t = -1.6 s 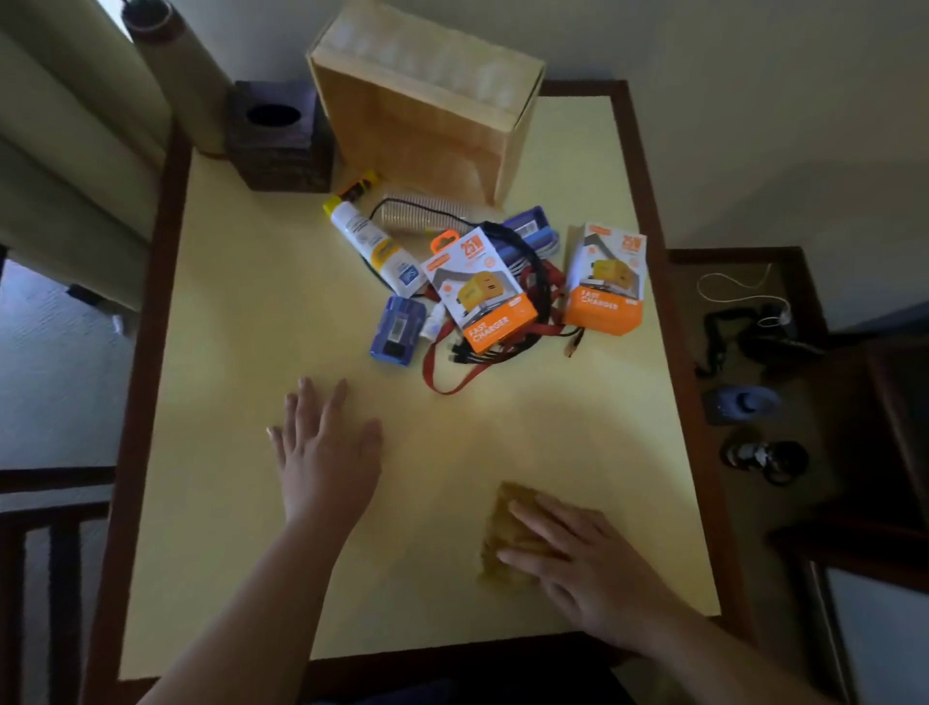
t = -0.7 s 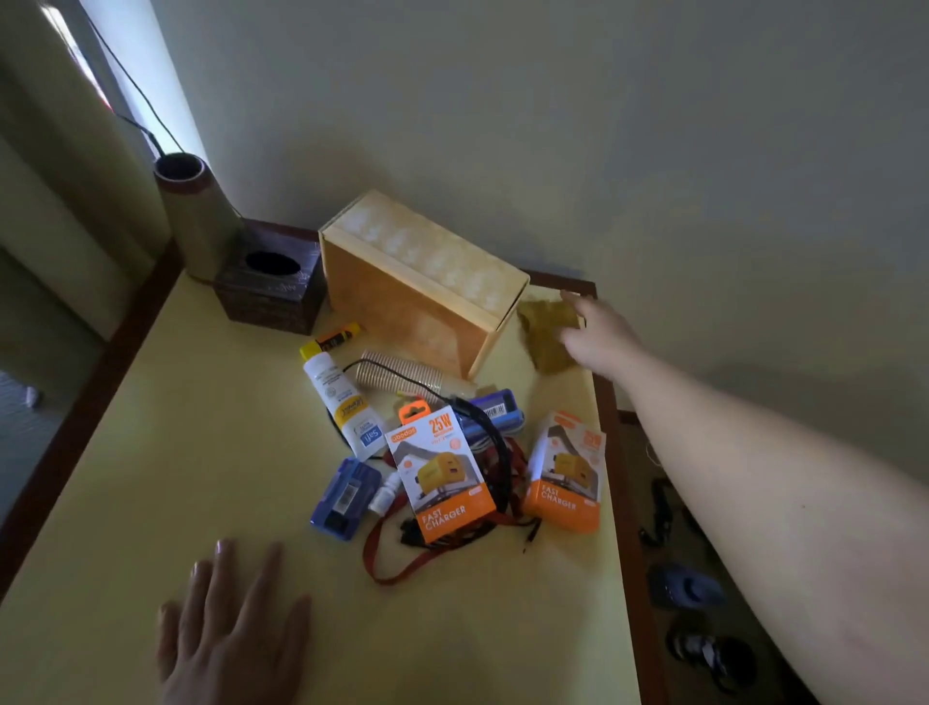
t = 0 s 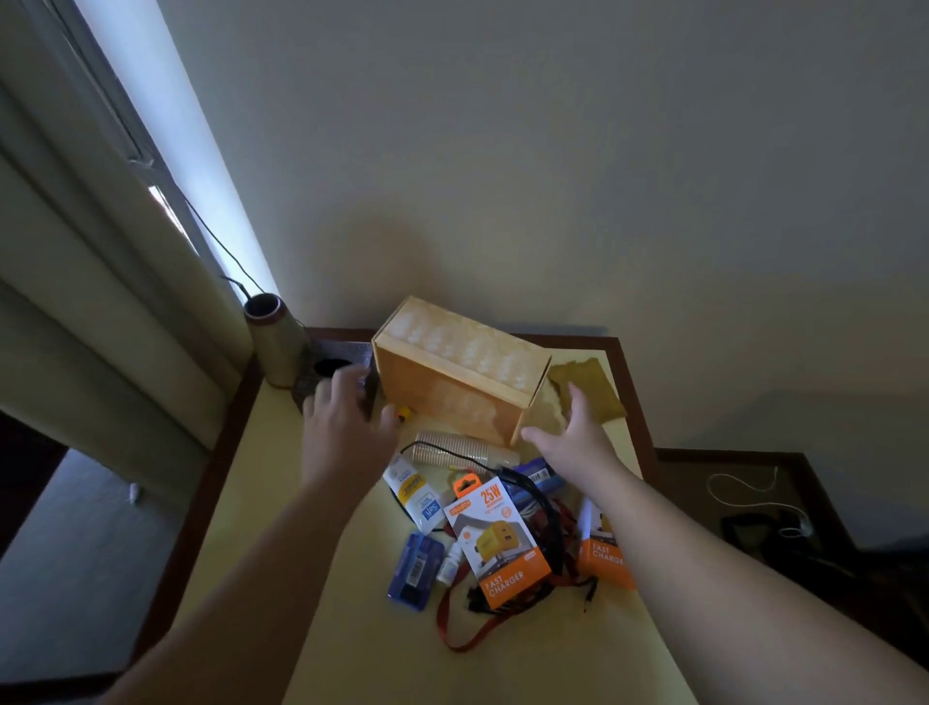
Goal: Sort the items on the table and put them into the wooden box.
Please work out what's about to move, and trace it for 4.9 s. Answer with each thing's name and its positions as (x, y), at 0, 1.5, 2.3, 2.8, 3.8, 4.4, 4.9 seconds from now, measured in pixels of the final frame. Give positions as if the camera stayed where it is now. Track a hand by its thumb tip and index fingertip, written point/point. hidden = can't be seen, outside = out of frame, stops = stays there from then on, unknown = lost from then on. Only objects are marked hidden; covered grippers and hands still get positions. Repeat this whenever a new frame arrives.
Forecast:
wooden box: (460, 372) outside outside outside outside outside outside
orange and white charger box: (496, 541) (496, 541) (496, 541) (488, 539) outside outside outside
left hand: (388, 416)/(367, 379) outside/(212, 675) outside outside outside outside/(261, 701) outside/(256, 694)
right hand: (523, 424)/(568, 383) outside outside (467, 573)/(515, 522) outside outside outside

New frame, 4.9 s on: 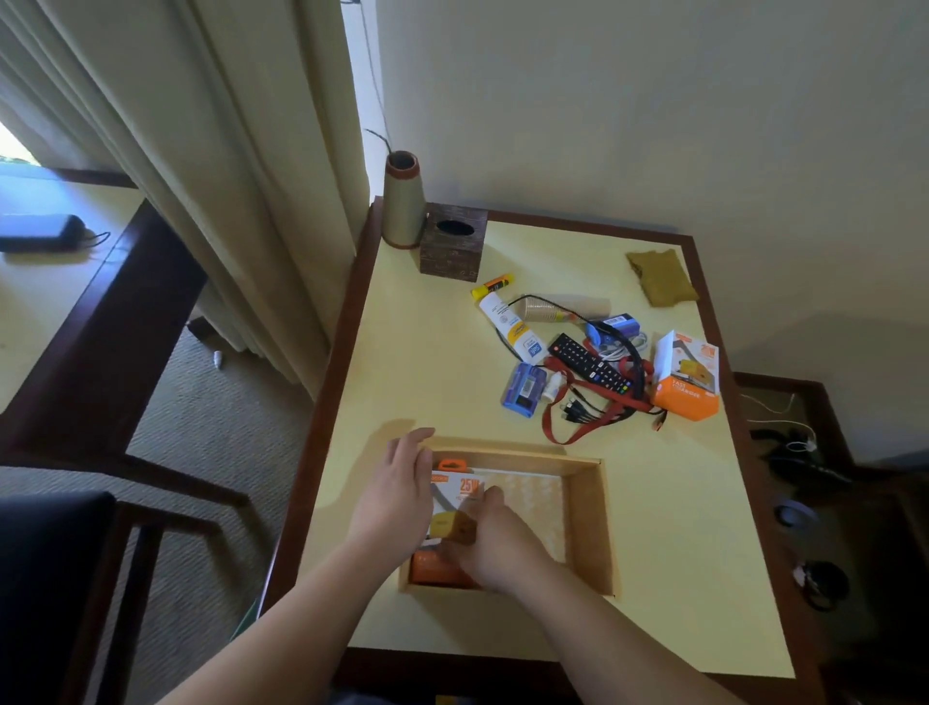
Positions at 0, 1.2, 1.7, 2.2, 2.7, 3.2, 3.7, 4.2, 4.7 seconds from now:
orange and white charger box: (687, 375) (703, 358) (556, 500) (539, 518) (508, 532) stops
white and yellow tube: (512, 327) (512, 327) (512, 327) (512, 327) (512, 327) (512, 327) (503, 321) (509, 330) (560, 357)
left hand: (426, 450)/(435, 431) (459, 473)/(432, 434) (452, 464)/(429, 436) (447, 458)/(431, 436) (449, 458)/(432, 437) (452, 460)/(432, 440) (453, 455)/(431, 439) (457, 456)/(433, 440) (464, 460)/(437, 438)
right hand: (440, 540)/(472, 502) (684, 358)/(729, 348) (528, 537)/(586, 451) (497, 540)/(551, 483) (491, 541)/(516, 485) (501, 477)/(511, 467) (511, 352)/(530, 339) (524, 358)/(537, 336) (568, 340)/(568, 340)

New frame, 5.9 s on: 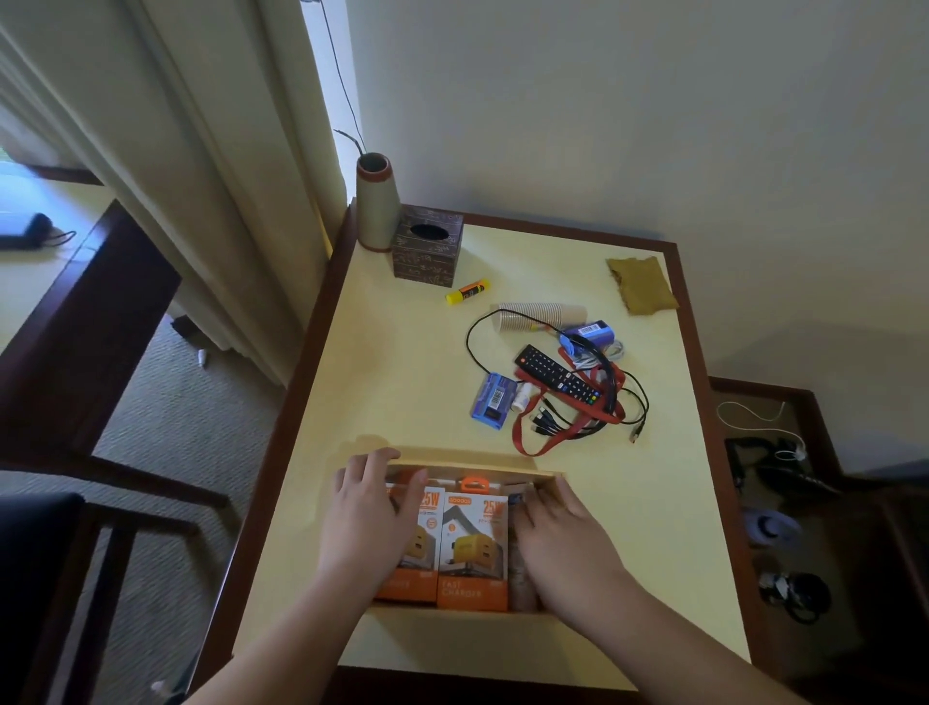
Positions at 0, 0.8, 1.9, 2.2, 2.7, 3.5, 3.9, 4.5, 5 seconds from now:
white and yellow tube: (520, 570) (522, 565) (524, 540) stops
small white bottle: (523, 395) (523, 395) (529, 385) (552, 442) (506, 515) (513, 501) stops
yellow glue stick: (467, 291) (467, 291) (467, 291) (467, 291) (467, 291) (467, 291) (456, 298) (517, 424) (522, 549)
right hand: (520, 540)/(508, 480) (513, 548)/(504, 518) (527, 390)/(529, 373) (555, 425)/(561, 449) (524, 501)/(531, 502) (489, 334)/(485, 334) (462, 307)/(451, 292) (518, 443)/(504, 410) (505, 585)/(497, 565)

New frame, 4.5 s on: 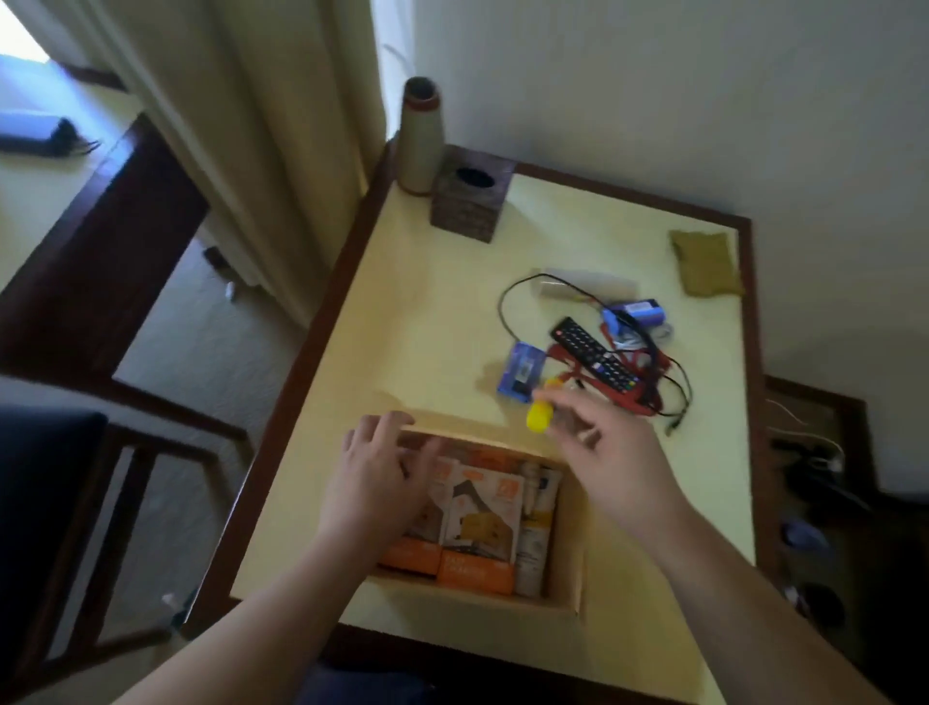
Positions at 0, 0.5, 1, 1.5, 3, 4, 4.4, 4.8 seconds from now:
yellow glue stick: (546, 406) (535, 537) (526, 529) (524, 561) stops
small blue packet with barcode: (521, 372) (521, 372) (521, 372) (521, 372) (589, 404) (538, 492) stops
right hand: (544, 427)/(534, 389) (512, 574)/(506, 550) (508, 565)/(504, 559) (595, 422)/(591, 426) (569, 422)/(585, 400) (526, 498)/(547, 506) (514, 498)/(540, 490) (526, 488)/(544, 485)

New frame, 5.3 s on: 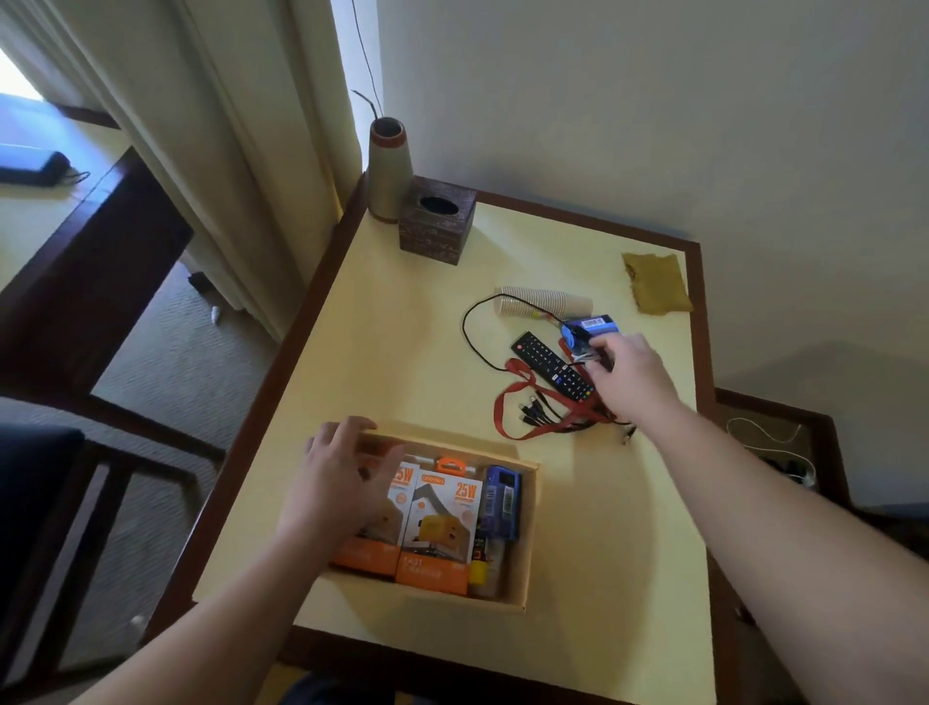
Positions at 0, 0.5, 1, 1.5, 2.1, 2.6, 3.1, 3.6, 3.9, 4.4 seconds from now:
blue Lux soap bar: (589, 333) (586, 324) (630, 329) (472, 537) (478, 567) stops
black remote control: (552, 366) (552, 366) (552, 366) (552, 366) (552, 366) (552, 366) (546, 361) (548, 354) (555, 331) (434, 443)
left hand: (402, 449)/(374, 424) (398, 446)/(372, 425) (401, 445)/(373, 423) (400, 445)/(371, 422) (397, 445)/(368, 421) (401, 445)/(371, 423) (401, 445)/(374, 421) (399, 446)/(375, 422) (400, 445)/(376, 422) (359, 442)/(366, 414)
right hand: (591, 362)/(592, 345) (600, 343)/(590, 320) (632, 333)/(635, 331) (474, 532)/(469, 513) (477, 552)/(473, 524) (566, 419)/(557, 418) (561, 378)/(561, 361) (556, 382)/(565, 355) (542, 361)/(566, 352) (439, 474)/(440, 434)

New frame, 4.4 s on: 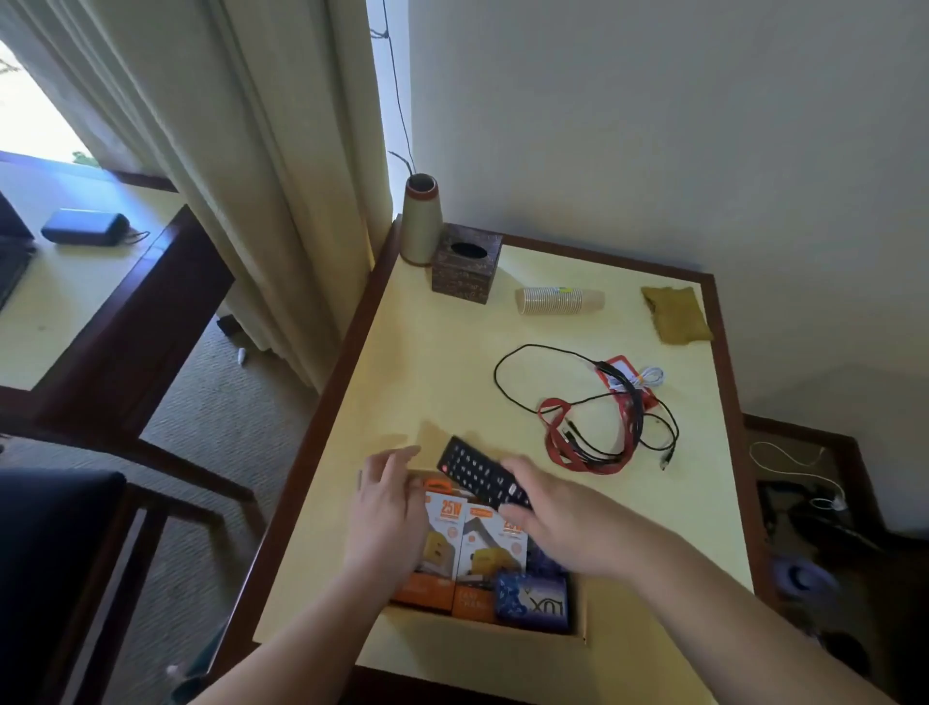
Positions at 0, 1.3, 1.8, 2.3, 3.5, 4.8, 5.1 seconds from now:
black remote control: (488, 477) (459, 487) (493, 499) stops
red lanyard with badge: (584, 440) (584, 440) (584, 440) (591, 441) (653, 321) (632, 345) (711, 326)
left hand: (414, 478)/(419, 451) (467, 554)/(455, 494) (460, 522)/(454, 494) (490, 490)/(472, 462) (636, 372)/(599, 329) (551, 248)/(552, 266) (531, 307)/(524, 310)
right hand: (499, 506)/(495, 468) (478, 539)/(470, 488) (518, 482)/(503, 476) (609, 475)/(596, 455) (775, 207)/(773, 210) (661, 320)/(653, 321) (714, 274)/(708, 283)

